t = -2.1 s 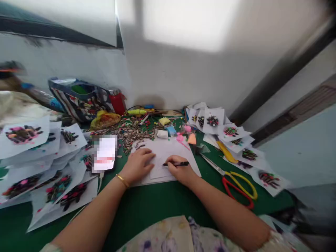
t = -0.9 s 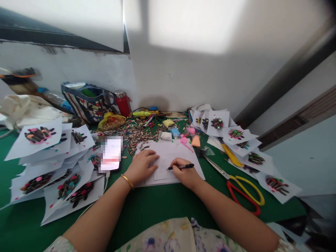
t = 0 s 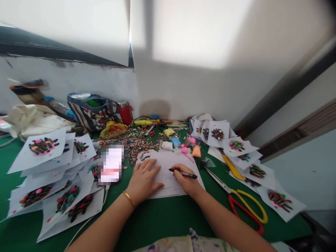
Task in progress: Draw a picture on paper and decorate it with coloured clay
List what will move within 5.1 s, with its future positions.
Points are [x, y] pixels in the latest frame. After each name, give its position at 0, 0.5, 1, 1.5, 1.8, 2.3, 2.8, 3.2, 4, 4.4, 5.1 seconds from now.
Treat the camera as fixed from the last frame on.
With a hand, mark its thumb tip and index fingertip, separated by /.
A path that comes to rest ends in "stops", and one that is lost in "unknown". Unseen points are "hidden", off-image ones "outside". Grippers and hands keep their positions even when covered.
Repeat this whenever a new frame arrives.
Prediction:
black pen: [184, 174] [191, 172] [184, 178] [183, 178] [183, 177] [183, 178] [184, 178] [184, 179] [185, 178] [184, 177] [183, 176]
left hand: [161, 183]/[162, 168] [164, 187]/[167, 179] [169, 204]/[177, 195] stops
right hand: [176, 172]/[172, 170] [182, 172]/[177, 167] [175, 176]/[170, 174] [173, 177]/[169, 175] [174, 176]/[169, 175] [174, 176]/[170, 176] [175, 177]/[171, 177] [175, 178]/[171, 178] [177, 176]/[172, 176] [176, 176]/[171, 176] [175, 175]/[170, 173]

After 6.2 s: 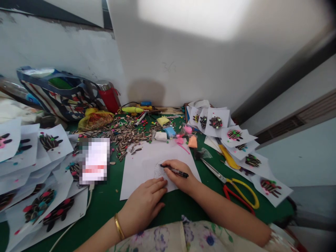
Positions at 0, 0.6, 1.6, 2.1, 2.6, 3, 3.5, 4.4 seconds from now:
black pen: [175, 171] [176, 169] [177, 169] [178, 169] [179, 169] [180, 170] stops
right hand: [167, 170]/[162, 165] [167, 168]/[163, 163] [169, 168]/[163, 164] [170, 168]/[164, 166] [170, 168]/[165, 168] [171, 169]/[166, 169] [172, 170]/[167, 171] [173, 170]/[169, 171]

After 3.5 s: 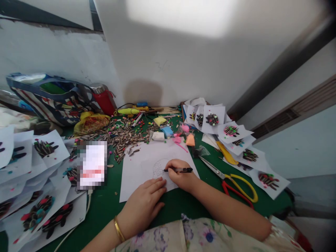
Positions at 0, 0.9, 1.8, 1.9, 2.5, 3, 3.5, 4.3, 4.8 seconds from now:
right hand: [170, 169]/[165, 170] [172, 169]/[168, 171] [171, 168]/[166, 168] [171, 167]/[166, 167] [169, 167]/[165, 165] [169, 166]/[165, 163] [170, 164]/[165, 161] [169, 165]/[165, 162] [171, 165]/[166, 164]

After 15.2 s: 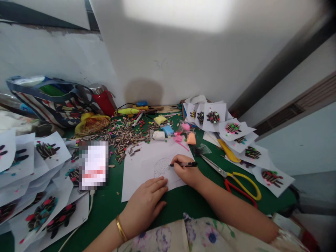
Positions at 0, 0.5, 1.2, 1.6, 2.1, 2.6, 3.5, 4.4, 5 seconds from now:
right hand: [176, 164]/[172, 165] [177, 163]/[173, 164] [177, 164]/[173, 165] [177, 162]/[173, 163] [176, 160]/[171, 160] [177, 161]/[172, 161] [178, 162]/[174, 163] [176, 158]/[172, 152] [185, 160]/[176, 156]

